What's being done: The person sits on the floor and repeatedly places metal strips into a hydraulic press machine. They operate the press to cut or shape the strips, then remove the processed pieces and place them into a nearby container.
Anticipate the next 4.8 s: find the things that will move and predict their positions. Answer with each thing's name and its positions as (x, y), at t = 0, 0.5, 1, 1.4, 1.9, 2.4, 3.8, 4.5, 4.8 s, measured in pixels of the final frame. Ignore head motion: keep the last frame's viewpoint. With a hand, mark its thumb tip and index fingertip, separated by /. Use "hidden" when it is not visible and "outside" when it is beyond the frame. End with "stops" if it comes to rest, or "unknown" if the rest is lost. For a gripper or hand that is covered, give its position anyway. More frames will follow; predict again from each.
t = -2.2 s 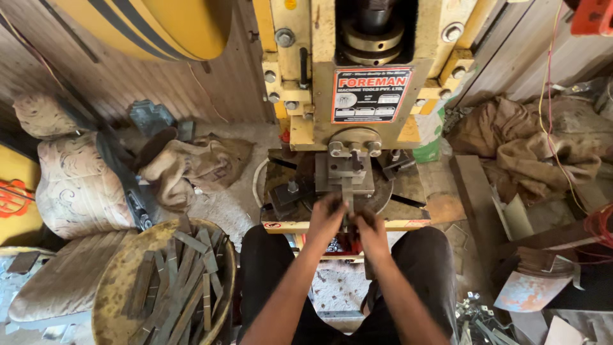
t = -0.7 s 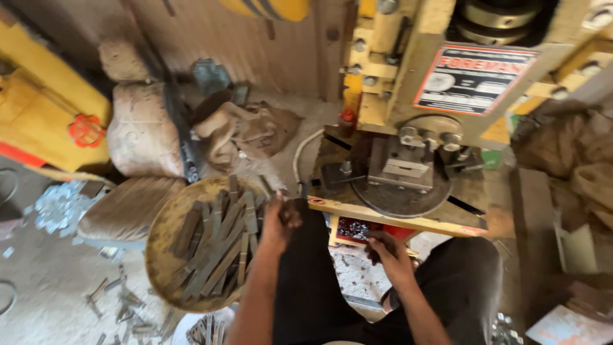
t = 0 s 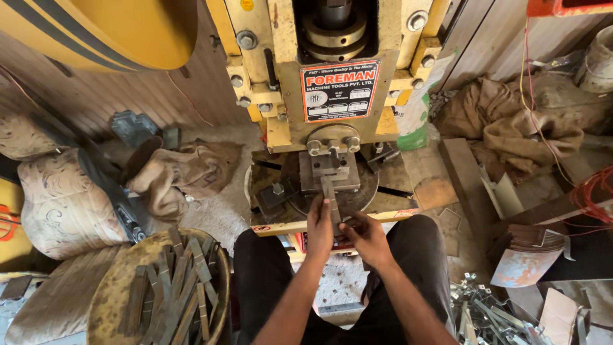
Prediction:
flat metal strip: (331, 203) (334, 200) (334, 191) (334, 191) (339, 207) (338, 200) (333, 192) (332, 193) (316, 214)
left hand: (326, 200)/(331, 197) (329, 188)/(329, 184) (330, 183)/(331, 182) (330, 183)/(332, 180) (329, 205)/(338, 210) (340, 212)/(337, 206) (330, 187)/(328, 179) (329, 189)/(329, 183) (313, 224)/(313, 217)
right hand: (342, 227)/(342, 210) (340, 202)/(338, 190) (341, 197)/(338, 186) (341, 196)/(338, 185) (352, 220)/(348, 215) (337, 189)/(336, 187) (337, 198)/(338, 181) (338, 199)/(335, 189) (326, 236)/(323, 226)

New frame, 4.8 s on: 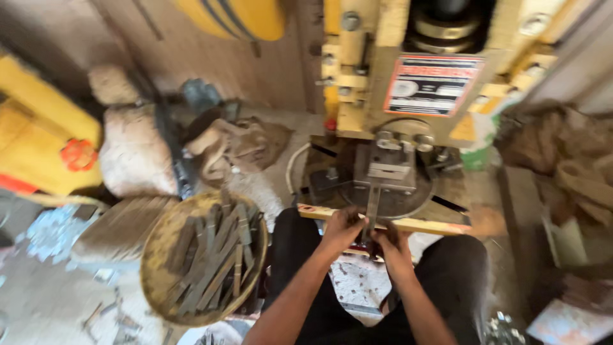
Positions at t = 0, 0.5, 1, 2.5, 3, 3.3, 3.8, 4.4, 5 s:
flat metal strip: hidden (250, 223) (254, 218) (395, 197) (397, 195) (397, 196) (404, 209) (397, 194) (396, 192)
left hand: (367, 219)/(368, 212) (264, 229)/(254, 227) (250, 229)/(252, 229) (395, 190)/(396, 188) (398, 185)/(400, 186) (397, 185)/(400, 186) (372, 203)/(392, 211) (393, 195)/(393, 191) (394, 185)/(393, 180)
right hand: (376, 235)/(374, 224) (352, 244)/(344, 238) (362, 242)/(356, 237) (398, 205)/(404, 187) (401, 206)/(405, 188) (401, 203)/(406, 187) (427, 225)/(424, 221) (410, 190)/(404, 187) (404, 198)/(405, 184)

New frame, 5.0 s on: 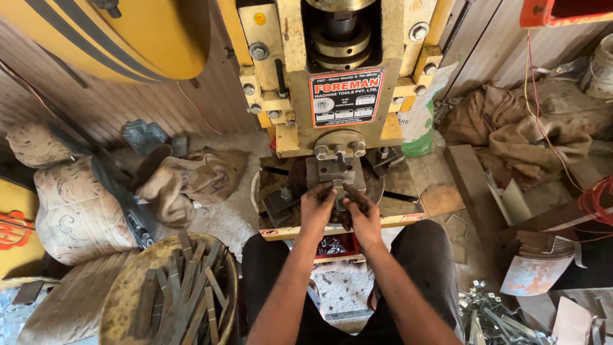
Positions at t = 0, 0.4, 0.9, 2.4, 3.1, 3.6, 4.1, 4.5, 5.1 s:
flat metal strip: (339, 196) (341, 198) (330, 217) hidden hidden hidden hidden hidden hidden
flat metal strip: hidden hidden hidden (304, 237) (344, 206) (338, 199) (338, 197) (339, 195) (360, 219)
left hand: (335, 190)/(334, 186) (337, 190)/(337, 187) (326, 228)/(327, 223) (286, 219)/(304, 222) (349, 227)/(345, 214) (337, 193)/(339, 191) (337, 191)/(340, 188) (337, 188)/(339, 184) (340, 216)/(339, 214)
right hand: (346, 201)/(344, 187) (347, 201)/(345, 188) (341, 233)/(337, 226) (322, 256)/(315, 247) (354, 230)/(354, 217) (343, 205)/(343, 191) (344, 205)/(342, 191) (344, 200)/(343, 192) (357, 197)/(353, 196)

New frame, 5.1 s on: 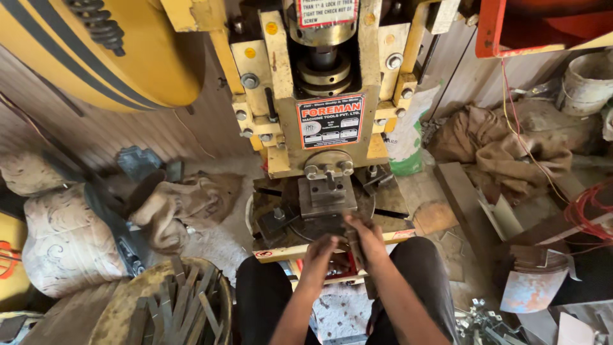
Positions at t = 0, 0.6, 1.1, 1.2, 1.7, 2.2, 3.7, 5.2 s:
flat metal strip: (353, 240) (336, 224) (334, 221) (333, 220) (332, 222) (333, 222) hidden hidden
flat metal strip: hidden hidden hidden hidden hidden hidden (207, 323) (331, 222)
left hand: (333, 238)/(333, 236) (341, 244)/(336, 241) (330, 220)/(328, 210) (330, 219)/(330, 210) (330, 220)/(330, 212) (330, 219)/(329, 211) (227, 317)/(220, 310) (327, 215)/(330, 213)
right hand: (349, 219)/(346, 217) (334, 222)/(336, 212) (342, 223)/(339, 212) (340, 224)/(336, 211) (339, 225)/(335, 212) (340, 223)/(337, 212) (310, 289)/(305, 284) (338, 227)/(337, 215)

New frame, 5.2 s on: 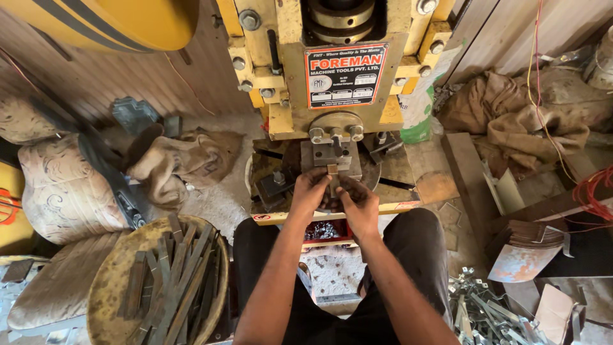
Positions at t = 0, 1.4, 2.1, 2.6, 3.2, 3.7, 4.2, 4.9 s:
flat metal strip: (333, 183) (353, 195) (336, 179) (336, 177) (335, 176) (289, 219) hidden hidden
left hand: (330, 176)/(333, 173) (306, 184)/(345, 193) (332, 172)/(331, 166) (334, 172)/(333, 167) (334, 170)/(334, 167) (288, 236)/(290, 221) (215, 275)/(205, 282) (233, 231)/(256, 226)
right hand: (340, 189)/(340, 176) (364, 184)/(365, 181) (341, 185)/(341, 171) (342, 184)/(341, 168) (342, 181)/(340, 169) (326, 226)/(318, 224) (313, 240)/(307, 239) (311, 235)/(304, 232)

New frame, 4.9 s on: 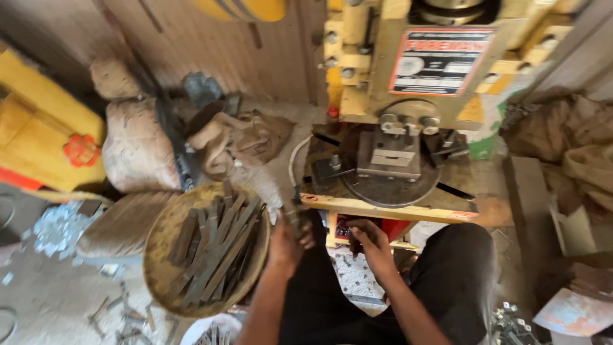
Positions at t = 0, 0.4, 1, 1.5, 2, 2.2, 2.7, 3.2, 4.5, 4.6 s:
flat metal strip: (292, 217) (387, 188) (392, 184) (390, 181) (386, 179) (386, 180) (386, 180) (393, 186) (387, 178) (385, 179)
left hand: (281, 212)/(302, 211) (366, 183)/(380, 185) (393, 192)/(386, 177) (389, 182)/(390, 182) (386, 170)/(387, 171) (386, 170)/(387, 171) (387, 167)/(389, 168) (361, 180)/(390, 192) (384, 173)/(385, 168) (383, 174)/(384, 170)
right hand: (354, 229)/(348, 226) (376, 210)/(380, 203) (392, 210)/(392, 208) (392, 195)/(399, 188) (391, 184)/(394, 174) (392, 182)/(393, 172) (392, 180)/(394, 170) (405, 207)/(405, 206) (394, 184)/(391, 171) (394, 184)/(391, 173)

